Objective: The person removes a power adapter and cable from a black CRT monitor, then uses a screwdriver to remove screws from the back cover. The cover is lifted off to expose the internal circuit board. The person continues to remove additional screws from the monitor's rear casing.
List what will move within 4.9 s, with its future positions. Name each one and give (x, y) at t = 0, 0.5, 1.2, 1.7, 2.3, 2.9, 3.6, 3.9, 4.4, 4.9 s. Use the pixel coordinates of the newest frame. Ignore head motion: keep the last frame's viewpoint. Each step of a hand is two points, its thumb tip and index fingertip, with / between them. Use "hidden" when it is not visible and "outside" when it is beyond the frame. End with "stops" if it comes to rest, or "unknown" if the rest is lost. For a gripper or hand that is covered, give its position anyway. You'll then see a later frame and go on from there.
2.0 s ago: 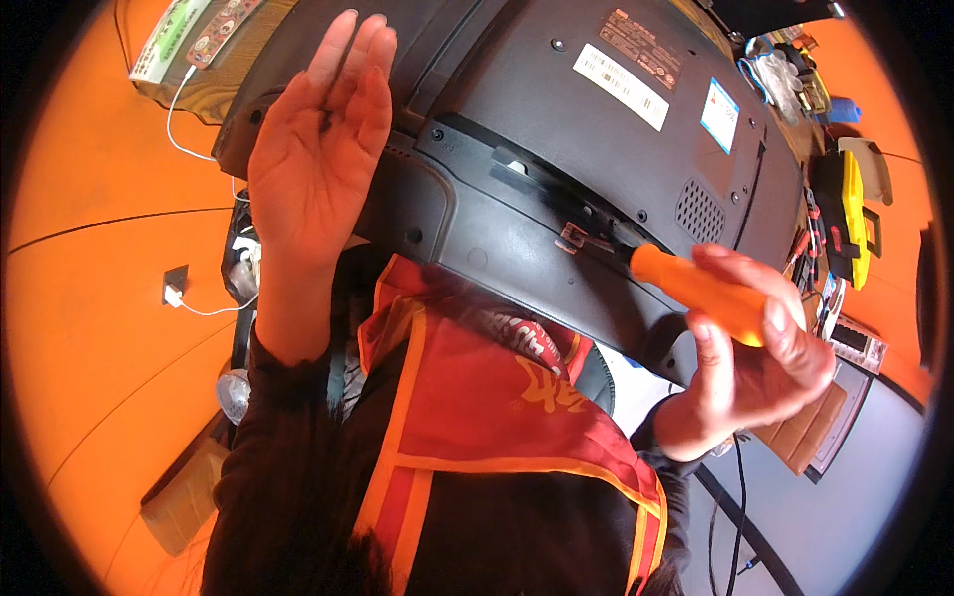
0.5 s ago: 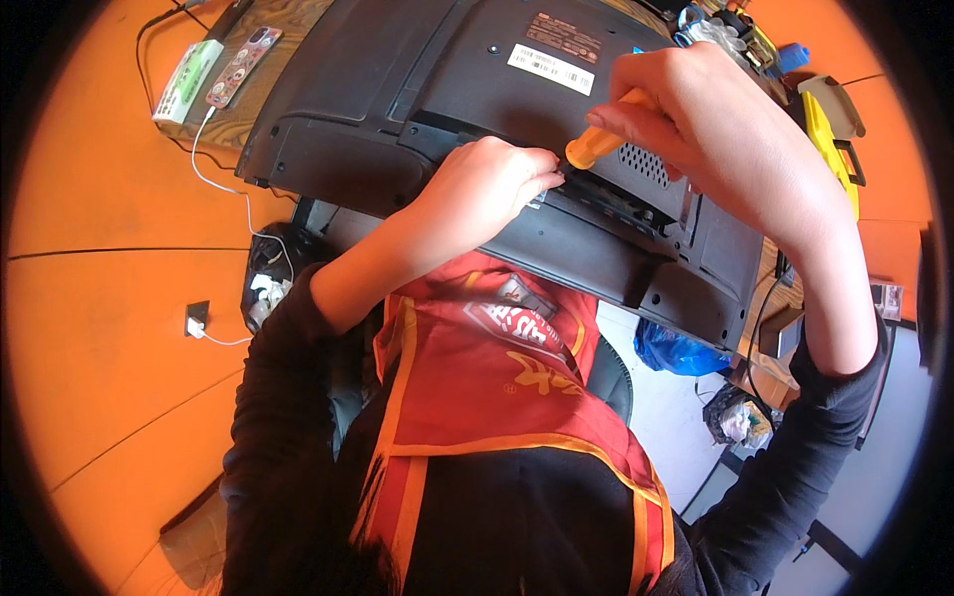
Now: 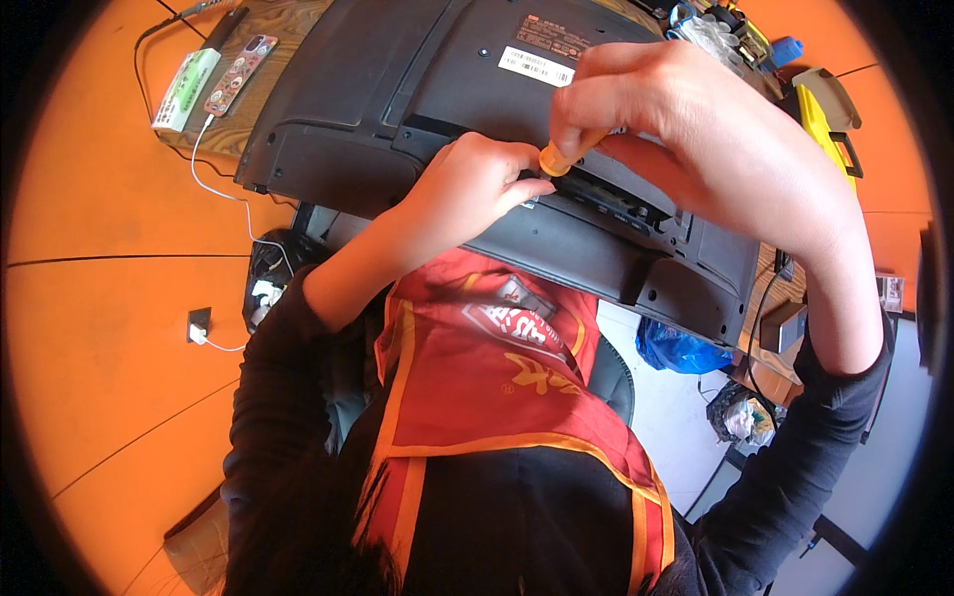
yellow-handled screwdriver: (563, 153) (578, 149) (610, 119) (709, 80) (777, 61) outside (206, 117) (211, 131) (220, 121) (205, 139)
handful of small black screws: hidden hidden hidden hidden (503, 259) (382, 245) (290, 283) (289, 283) hidden hidden
left hand: (545, 189)/(535, 169) (544, 191)/(532, 179) (533, 195)/(525, 181) (413, 96)/(398, 124) (490, 192)/(510, 227) (369, 202)/(391, 223) (274, 265)/(285, 249) (270, 268)/(282, 252) (272, 200)/(279, 198) (273, 184)/(278, 197)
right hand: (575, 153)/(564, 125) (613, 142)/(601, 118) (633, 112)/(618, 93) unknown

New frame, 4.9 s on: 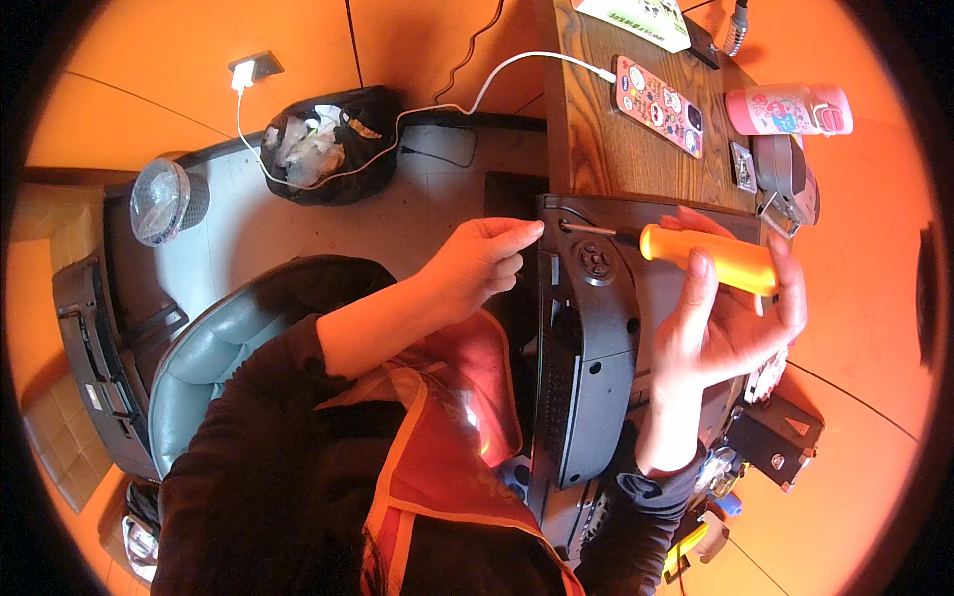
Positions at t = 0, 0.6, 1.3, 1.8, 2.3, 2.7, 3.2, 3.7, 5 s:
yellow-handled screwdriver: (675, 247) (666, 255) (676, 252) (680, 241) (680, 244) (681, 237) (668, 228) (679, 235) (741, 235)
left hand: (537, 225)/(524, 242) (536, 225)/(524, 242) (537, 232)/(546, 206) (572, 222)/(579, 213) (583, 226)/(587, 211) (579, 223)/(582, 212) (564, 221)/(575, 208) (555, 219)/(565, 211) (458, 44)/(428, 65)
right hand: (700, 249)/(777, 230) (693, 270)/(752, 232) (718, 265)/(773, 224) (686, 250)/(736, 202) (700, 266)/(759, 197) (683, 249)/(739, 185) (673, 244)/(736, 186) (677, 246)/(762, 204) (769, 261)/(776, 255)

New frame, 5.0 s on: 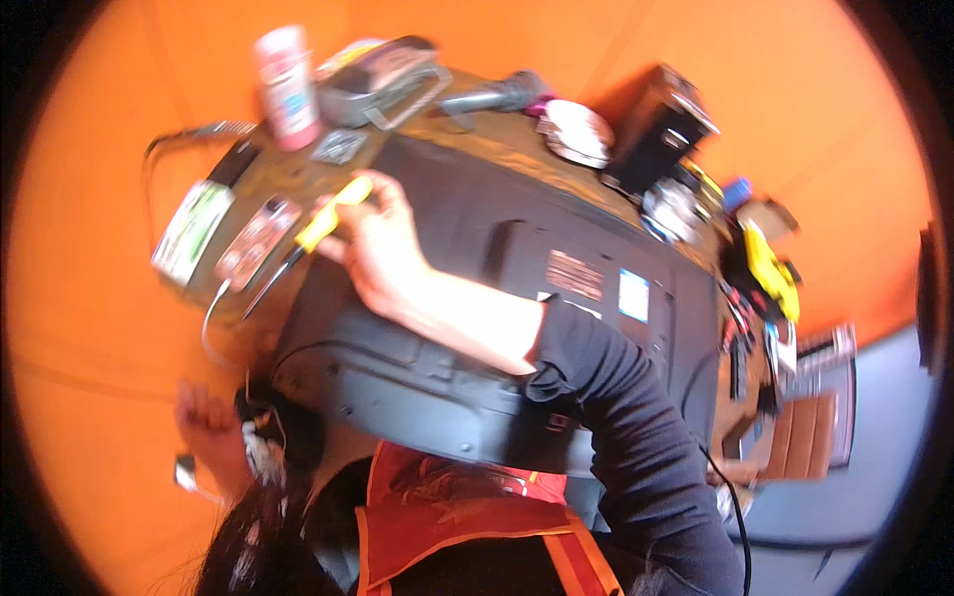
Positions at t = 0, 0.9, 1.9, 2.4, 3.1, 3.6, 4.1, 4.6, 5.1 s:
yellow-handled screwdriver: (313, 234) (694, 304) (744, 224) (788, 270) (819, 259) (773, 262) (743, 308) (700, 324) (703, 322)
grey work gloves: (671, 209) (671, 209) (708, 208) (795, 269) (812, 245) (772, 248) (778, 259) stops
handful of small black screws: hidden hidden hidden hidden hidden hidden (580, 323) (621, 324) (546, 290)
left hand: (182, 392)/(189, 410) (443, 308)/(475, 288) (416, 341)/(440, 309) (427, 362)/(450, 329) (416, 389)/(435, 355) (462, 374)/(478, 354) (592, 305)/(597, 303) (622, 289)/(641, 291) (527, 251)/(548, 263)
right hand: (339, 203)/(357, 174) (710, 302)/(712, 297) (735, 220)/(736, 224) (781, 265)/(797, 265) (807, 257)/(817, 256) (766, 268)/(774, 258) (767, 281)/(752, 278) (732, 305)/(711, 310) (734, 305)/(714, 308)

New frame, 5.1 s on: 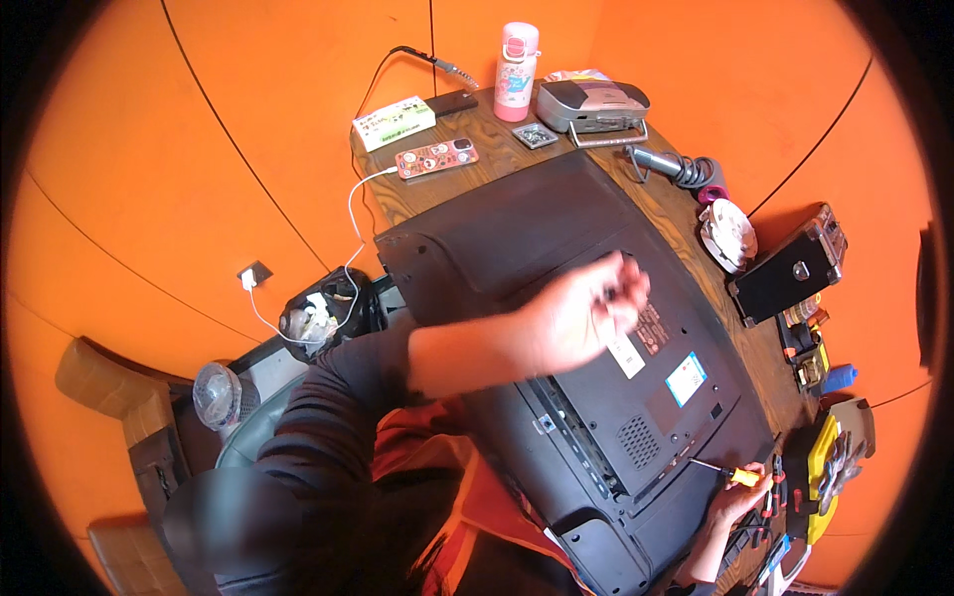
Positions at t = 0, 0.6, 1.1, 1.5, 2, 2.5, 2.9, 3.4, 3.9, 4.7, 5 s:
yellow-handled screwdriver: (736, 475) (739, 494) (739, 508) (740, 504) (740, 502) (743, 493) (742, 498) (739, 489) (768, 459) (742, 504) (739, 508)
phone in patterned pink case: (435, 156) (435, 156) (435, 156) (435, 156) (435, 156) (433, 148) (423, 140) stops
left hand: (611, 256)/(621, 271) (472, 132)/(476, 135) (493, 126)/(492, 127) (485, 132)/(493, 127) (485, 129)/(499, 117) (443, 173)/(451, 147) (429, 159)/(434, 140) (474, 161)/(480, 151) (444, 217)/(456, 184) (551, 363)/(587, 361) (537, 360)/(579, 359)
right hand: (773, 476)/(754, 468) (771, 492)/(759, 487) (768, 503)/(756, 496) (767, 497)/(759, 486) (768, 496)/(759, 485) (770, 487)/(762, 479) (770, 493)/(760, 487) (770, 490)/(755, 484) (786, 478)/(771, 458) (765, 525)/(781, 500) (765, 531)/(779, 506)

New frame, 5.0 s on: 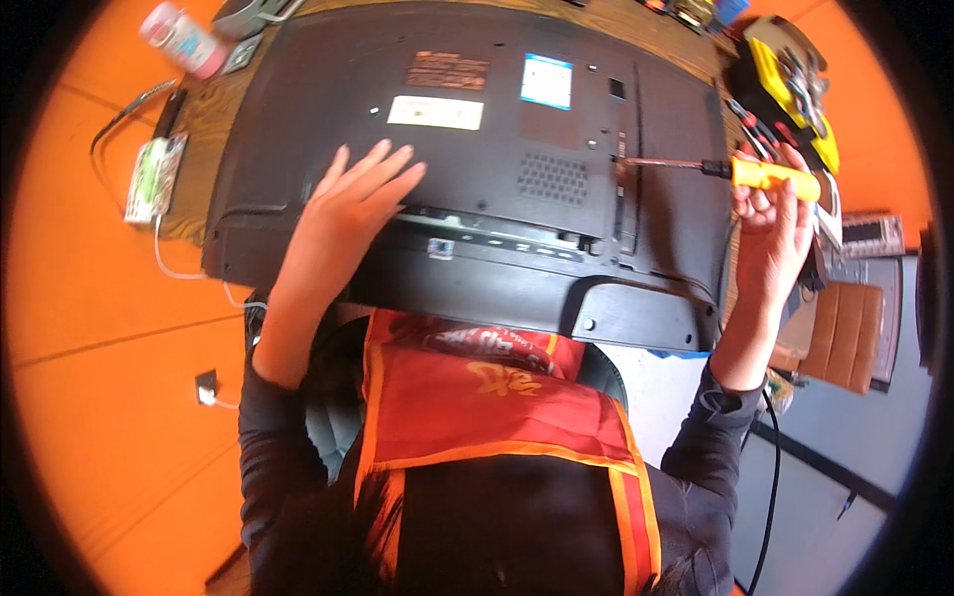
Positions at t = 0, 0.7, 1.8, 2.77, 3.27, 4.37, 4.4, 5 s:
yellow-handled screwdriver: (738, 171) (703, 130) (700, 210) (725, 191) (703, 187) (706, 171) (706, 170) (698, 142)
black plastic back cover with labels: (489, 131) (489, 131) (491, 120) (436, 34) outside stops
left hand: (385, 206)/(415, 166) (378, 220)/(384, 136) (371, 213)/(362, 143) (276, 135)/(276, 81) outside (333, 258)/(314, 215) (337, 262)/(316, 222) (357, 257)/(325, 228)
right hand: (792, 181)/(781, 145) (741, 114)/(746, 106) (714, 140)/(683, 157) (759, 141)/(733, 143) (734, 145)/(706, 136) (744, 131)/(729, 124) (746, 130)/(731, 122) (737, 92)/(714, 72)

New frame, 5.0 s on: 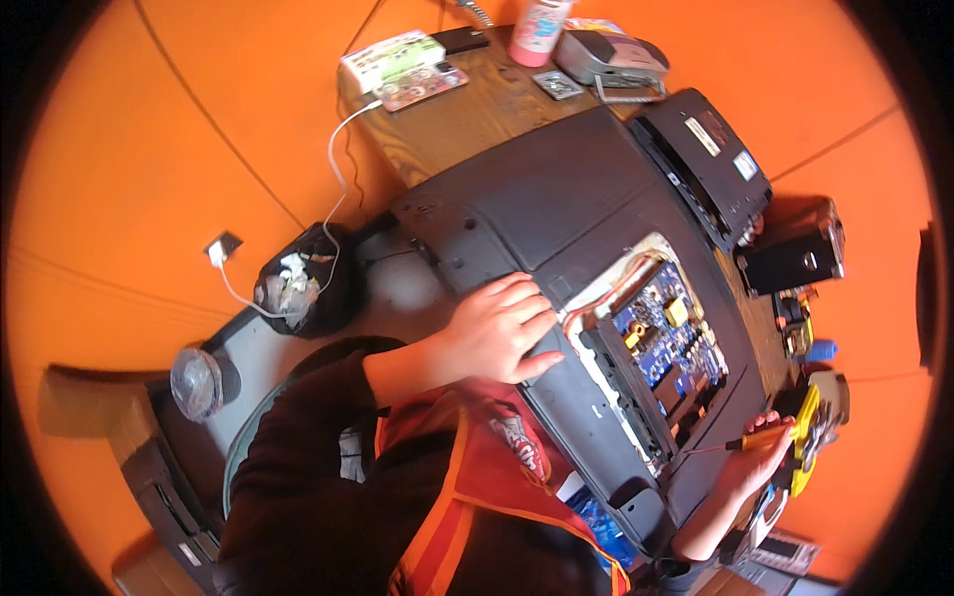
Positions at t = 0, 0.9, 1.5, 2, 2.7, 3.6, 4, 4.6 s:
yellow-handled screwdriver: (748, 441) (747, 370) (754, 387) (751, 456) (662, 590) outside outside (673, 584)
left hand: (554, 358)/(551, 317) (579, 370)/(564, 319) (580, 364)/(564, 319) (564, 344)/(562, 314) (498, 392)/(504, 372) (594, 482)/(659, 469) (602, 498)/(662, 477) (595, 499)/(654, 472)
right hand: (789, 431)/(787, 411) (790, 368)/(790, 344) (799, 380)/(796, 357) (787, 476)/(802, 445) outside outside outside (675, 589)/outside

